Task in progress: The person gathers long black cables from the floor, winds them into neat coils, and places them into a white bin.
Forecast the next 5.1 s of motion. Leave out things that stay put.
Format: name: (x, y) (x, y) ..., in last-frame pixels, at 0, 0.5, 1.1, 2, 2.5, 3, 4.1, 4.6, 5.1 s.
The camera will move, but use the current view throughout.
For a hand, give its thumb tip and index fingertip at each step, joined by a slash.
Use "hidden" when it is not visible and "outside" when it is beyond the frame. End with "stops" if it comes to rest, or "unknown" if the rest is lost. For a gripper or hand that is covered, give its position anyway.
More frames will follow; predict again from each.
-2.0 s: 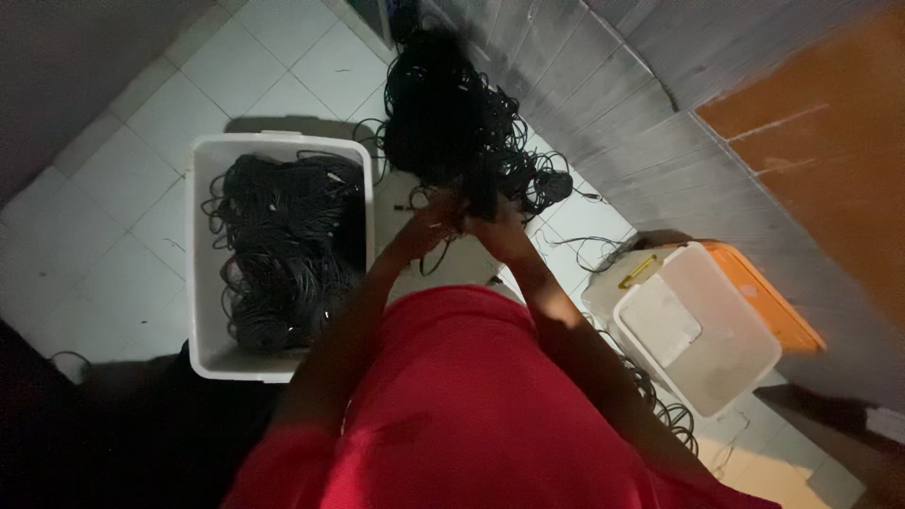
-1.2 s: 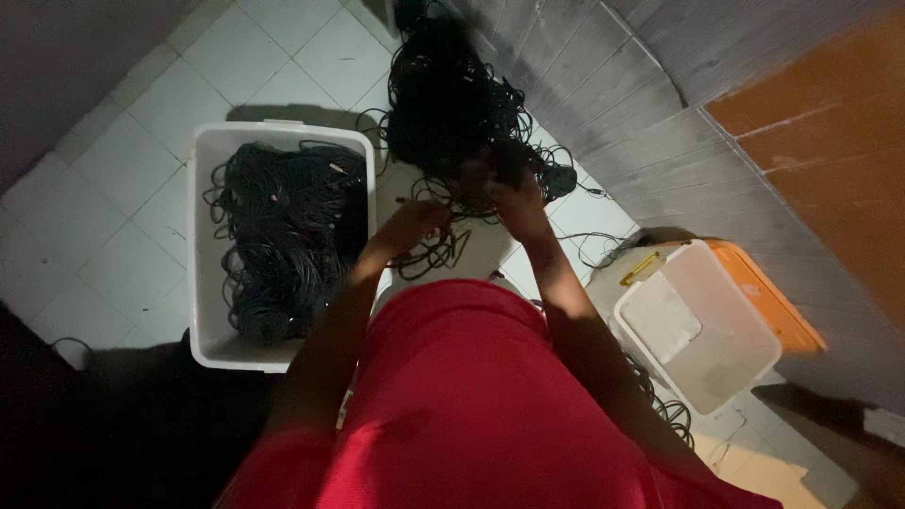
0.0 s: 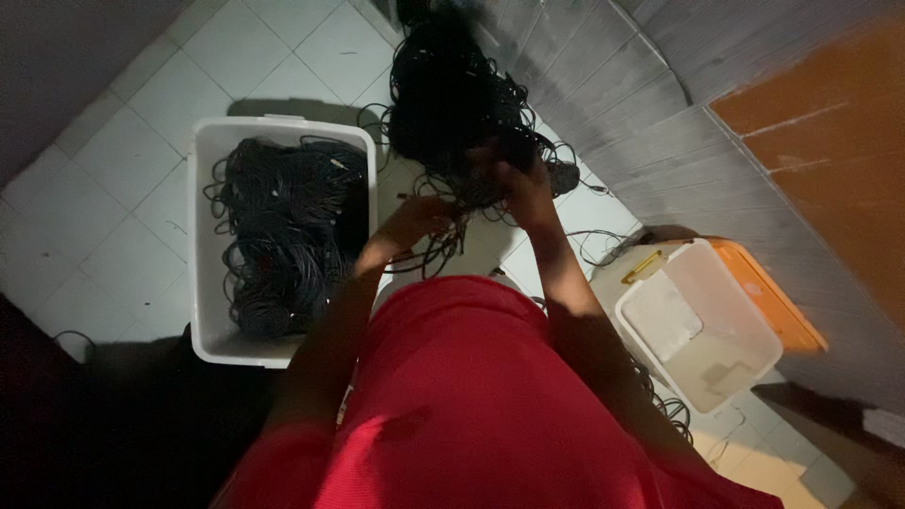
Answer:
black cable coil: (515, 154) (518, 154) (522, 152) (483, 192) (485, 184) (482, 187) (472, 211) (487, 218) (490, 222)
left hand: (452, 220)/(459, 213) (473, 228)/(464, 219) (457, 198)/(464, 206) (448, 179)/(452, 188) (494, 221)/(497, 224) (470, 186)/(457, 174) (480, 221)/(472, 180) (494, 231)/(490, 189) (499, 233)/(493, 192)
right hand: (503, 166)/(493, 144) (511, 169)/(491, 146) (513, 168)/(497, 158) (469, 215)/(472, 204) (463, 209)/(458, 182) (462, 193)/(463, 187) (459, 241)/(457, 238) (481, 217)/(467, 223) (481, 231)/(476, 227)

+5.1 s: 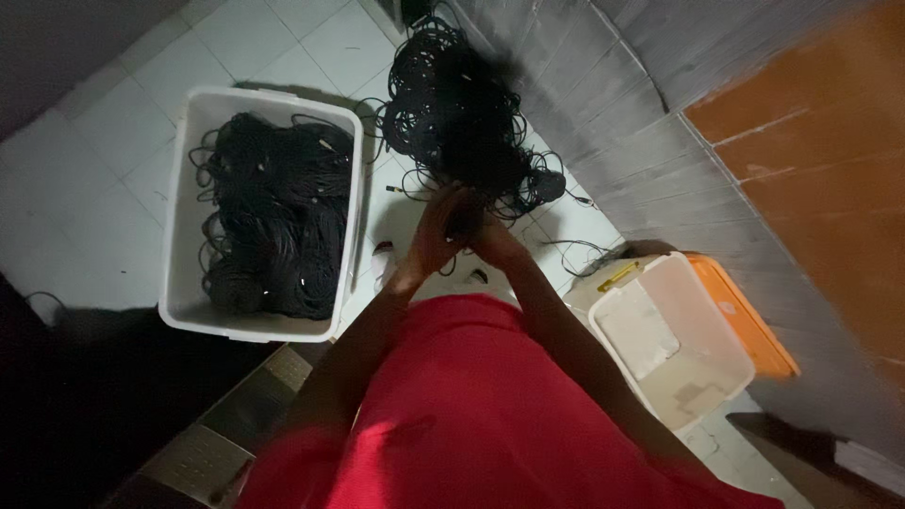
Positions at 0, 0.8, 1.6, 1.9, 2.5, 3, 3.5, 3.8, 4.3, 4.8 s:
black cable coil: (464, 219) (430, 199) (420, 181) (417, 177) (408, 175) (427, 186) (438, 171) (444, 173) (413, 184) (410, 208)
left hand: (471, 230)/(465, 188) (441, 215)/(429, 184) (421, 186)/(414, 166) (420, 177)/(412, 157) (403, 171)/(404, 173) (416, 189)/(430, 166) (429, 173)/(426, 141) (423, 149)/(426, 140) (417, 159)/(429, 156) (428, 171)/(443, 190)
right hand: (456, 229)/(452, 224) (431, 216)/(425, 214) (417, 199)/(410, 186) (415, 211)/(420, 191) (451, 203)/(455, 187) (424, 208)/(422, 182) (428, 182)/(426, 160) (432, 185)/(444, 168) (443, 193)/(430, 153) (401, 210)/(390, 194)

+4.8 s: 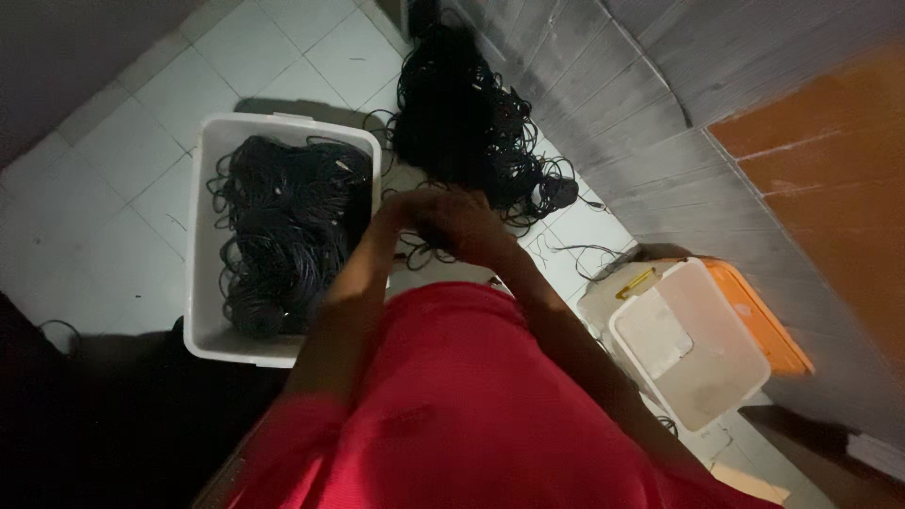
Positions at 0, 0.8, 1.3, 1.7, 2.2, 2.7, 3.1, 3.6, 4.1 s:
black cable coil: (437, 230) (456, 202) (472, 183) (467, 188) (462, 217) (466, 217) (468, 216) (468, 216) (476, 214)
left hand: (453, 192)/(468, 209) (429, 185)/(441, 183) (454, 238)/(449, 240) (468, 239)/(463, 227) (447, 209)/(446, 201) (419, 192)/(434, 190) (414, 198)/(427, 188) (439, 191)/(445, 192) (441, 182)/(442, 203)
right hand: (431, 234)/(419, 219) (450, 215)/(452, 176) (466, 180)/(477, 155) (453, 209)/(447, 196) (460, 228)/(456, 188) (472, 212)/(465, 190) (482, 211)/(472, 191) stops

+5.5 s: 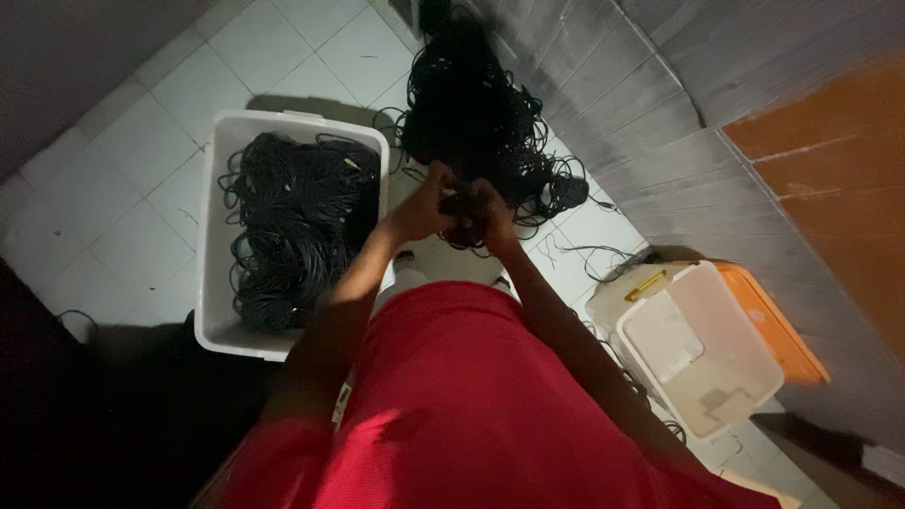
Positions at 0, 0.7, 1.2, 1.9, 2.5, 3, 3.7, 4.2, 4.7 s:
black cable coil: (461, 215) (452, 210) (444, 201) (457, 214) (469, 205) (495, 182) (465, 206) (463, 209) (465, 221)
left hand: (464, 221)/(453, 176) (459, 203)/(441, 180) (444, 200)/(423, 172) (441, 186)/(439, 184) (426, 195)/(434, 182) (464, 222)/(463, 225) (462, 202)/(469, 198) (383, 139)/(437, 140) (407, 152)/(436, 157)
right hand: (479, 197)/(473, 194) (463, 199)/(458, 187) (478, 194)/(475, 187) (450, 223)/(448, 209) (466, 211)/(480, 178) (483, 181)/(494, 166) (464, 213)/(460, 211) (461, 228)/(469, 230) (484, 213)/(473, 227)

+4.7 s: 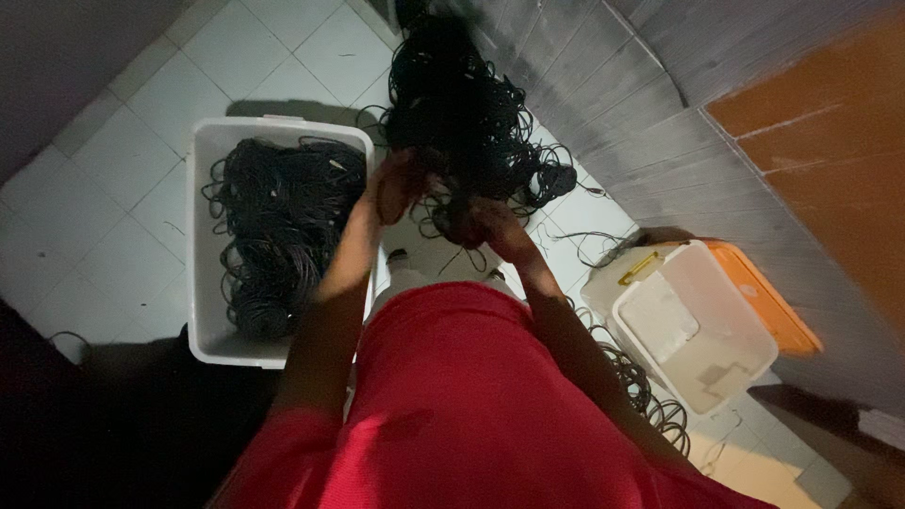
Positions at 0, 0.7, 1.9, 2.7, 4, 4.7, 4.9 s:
black cable coil: (458, 218) (463, 218) (455, 214) (445, 213) (461, 227) (453, 236) (459, 235)
left hand: (395, 152)/(426, 154) (432, 177)/(425, 170) (403, 187)/(410, 203) (442, 182)/(429, 144) (449, 219)/(439, 193) (458, 197)/(451, 199) (445, 203)/(439, 194)
right hand: (477, 208)/(467, 223) (485, 201)/(479, 218) (486, 206)/(481, 223) (460, 210)/(453, 224) (457, 233)/(454, 225) (481, 230)/(457, 221) (499, 233)/(485, 243)

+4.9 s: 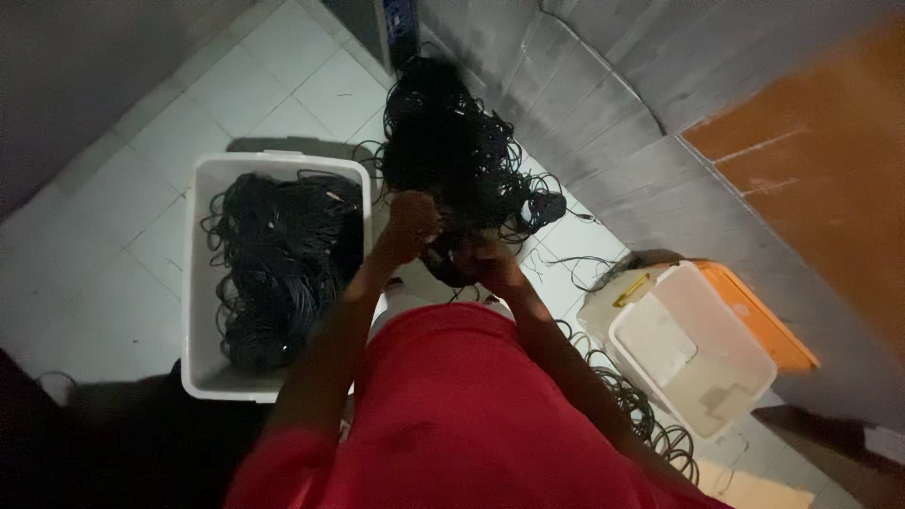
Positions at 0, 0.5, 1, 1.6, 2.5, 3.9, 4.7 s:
black cable coil: (451, 259) (447, 257) (440, 264) (450, 250) (475, 223) (480, 220) (448, 254)
left hand: (437, 229)/(431, 221) (443, 219)/(447, 221) (449, 226)/(455, 208) (436, 207)/(434, 193) (449, 267)/(442, 263) (442, 266)/(436, 285) (442, 235)/(433, 225)
right hand: (489, 255)/(475, 265) (470, 256)/(455, 243) (458, 266)/(442, 249) (467, 252)/(455, 248) (463, 226)/(473, 219) (482, 222)/(492, 206) (444, 264)/(444, 257)

